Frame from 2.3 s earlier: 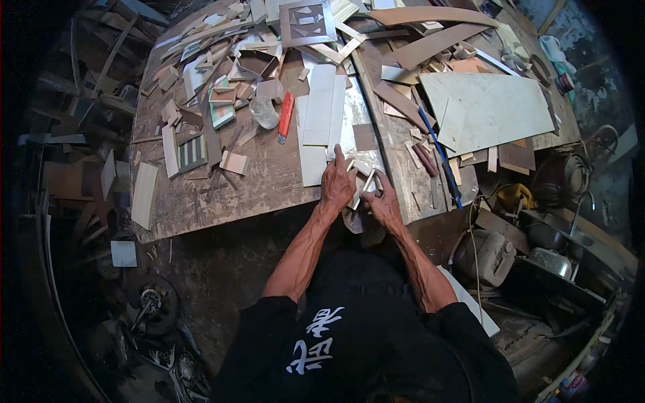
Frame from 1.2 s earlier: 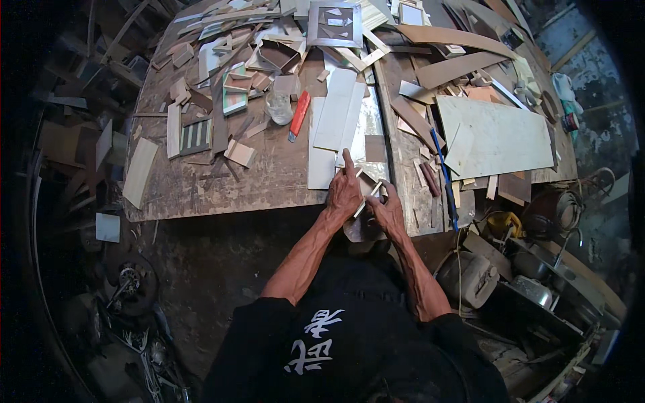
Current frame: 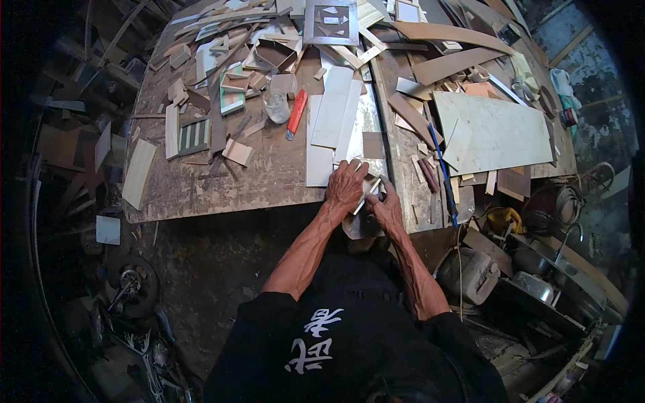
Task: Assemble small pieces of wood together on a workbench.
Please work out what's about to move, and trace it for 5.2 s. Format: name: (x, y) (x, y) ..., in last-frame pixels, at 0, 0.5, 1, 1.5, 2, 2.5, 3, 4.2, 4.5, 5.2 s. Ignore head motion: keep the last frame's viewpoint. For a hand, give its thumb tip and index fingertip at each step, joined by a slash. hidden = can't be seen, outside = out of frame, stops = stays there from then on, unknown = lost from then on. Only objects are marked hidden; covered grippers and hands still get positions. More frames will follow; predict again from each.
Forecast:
right hand: (368, 196)/(379, 179) (370, 196)/(381, 174) (370, 195)/(378, 175) (368, 196)/(373, 179) (366, 195)/(371, 179) (369, 199)/(375, 182) (372, 202)/(378, 182) (372, 198)/(380, 182) (369, 199)/(378, 186) (377, 201)/(392, 189)

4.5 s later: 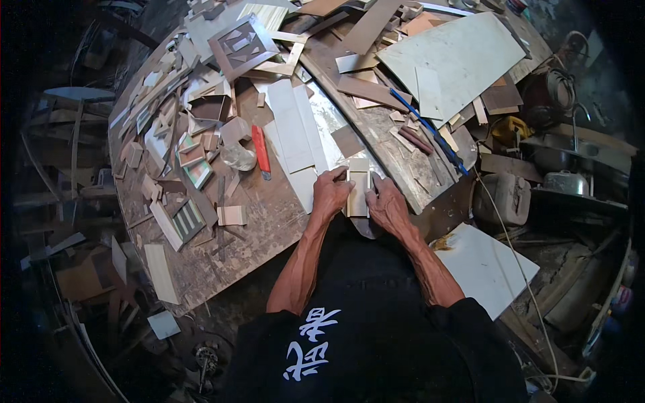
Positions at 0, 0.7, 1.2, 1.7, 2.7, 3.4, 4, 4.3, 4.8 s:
right hand: (371, 193)/(373, 175) (379, 191)/(387, 172) (369, 169)/(370, 154) (364, 173)/(364, 170) (363, 173)/(365, 168) (374, 200)/(391, 201) (363, 197)/(373, 196) stops

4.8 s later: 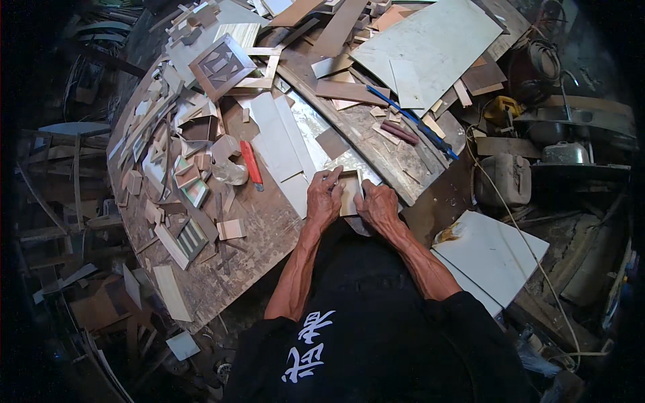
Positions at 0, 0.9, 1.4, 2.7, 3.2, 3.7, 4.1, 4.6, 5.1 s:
left hand: (341, 186)/(341, 168) (344, 183)/(346, 167) (349, 184)/(344, 165) (350, 184)/(338, 164) (354, 185)/(346, 168) (351, 183)/(345, 167) (352, 183)/(343, 166) (351, 185)/(344, 169) (347, 185)/(339, 169)

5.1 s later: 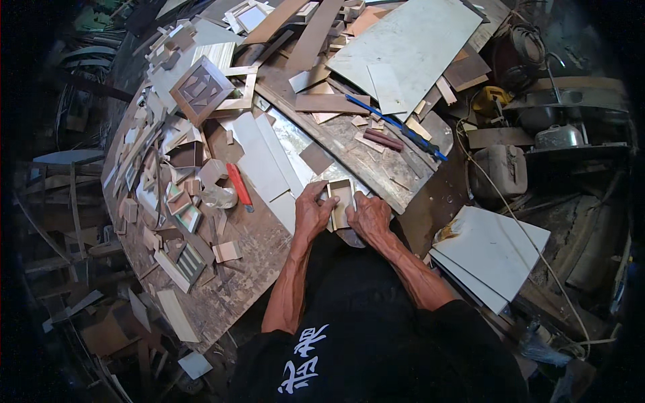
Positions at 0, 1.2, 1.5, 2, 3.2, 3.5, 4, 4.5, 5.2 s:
left hand: (335, 199)/(326, 183) (336, 200)/(326, 179) (335, 200)/(329, 182) (334, 200)/(329, 180) (336, 199)/(331, 182) (338, 199)/(331, 182) (339, 199)/(324, 173) (340, 200)/(324, 184) (334, 199)/(326, 199)

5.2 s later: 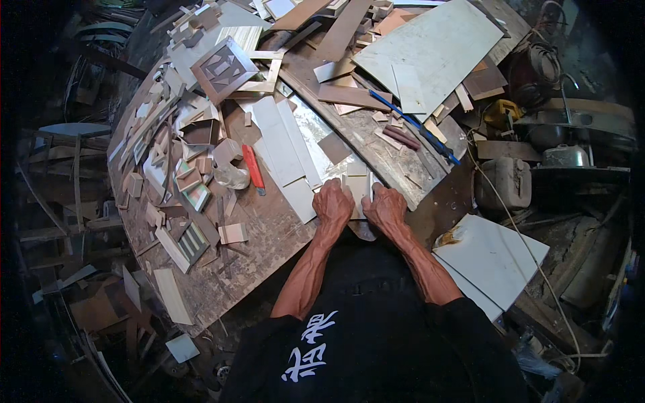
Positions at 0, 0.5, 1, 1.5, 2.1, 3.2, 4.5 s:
white-faced wooden side strip: (371, 187) (370, 187) (373, 188) (374, 181) (383, 150) (388, 144) (388, 144)
pale wooden side strip: (344, 182) (342, 182) (343, 182) (336, 179) hidden (331, 188) (334, 182)
left hand: (347, 190)/(338, 189) (345, 188)/(339, 187) (346, 187)/(339, 188) (336, 181)/(329, 180) (337, 191)/(326, 176) (330, 199)/(316, 189) (335, 191)/(330, 182)
right hand: (366, 200)/(375, 197) (366, 199)/(375, 196) (372, 197)/(378, 194) (375, 192)/(381, 190) (390, 148)/(391, 139) (384, 176)/(379, 170) (376, 208)/(362, 197)

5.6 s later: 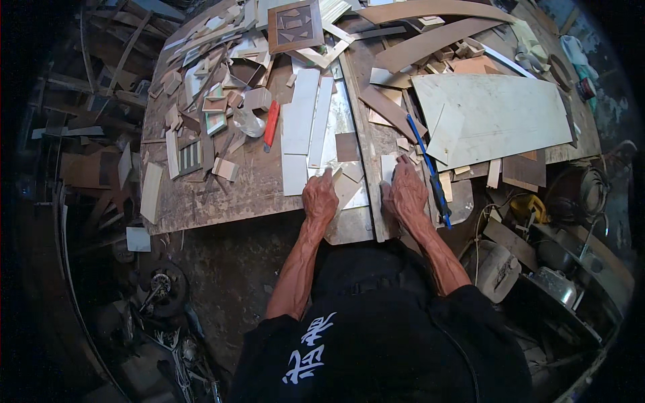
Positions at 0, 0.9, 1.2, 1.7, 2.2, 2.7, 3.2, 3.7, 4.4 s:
white-faced wooden side strip: (388, 171) (352, 196) (344, 200) (340, 206) (341, 205) (345, 201) (345, 200) (348, 197) (351, 196)
left hand: (330, 183)/(329, 171) (328, 190)/(337, 168) (329, 190)/(341, 171) (330, 192)/(340, 173) (341, 200)/(338, 172) (342, 206)/(338, 173) stops
right hand: (390, 184)/(399, 169) (371, 179)/(371, 162) (358, 194)/(355, 184) (354, 204)/(350, 195) (355, 204)/(350, 194) (355, 203)/(351, 195) (355, 204)/(352, 196) (370, 182)/(368, 164) (363, 182)/(358, 183)

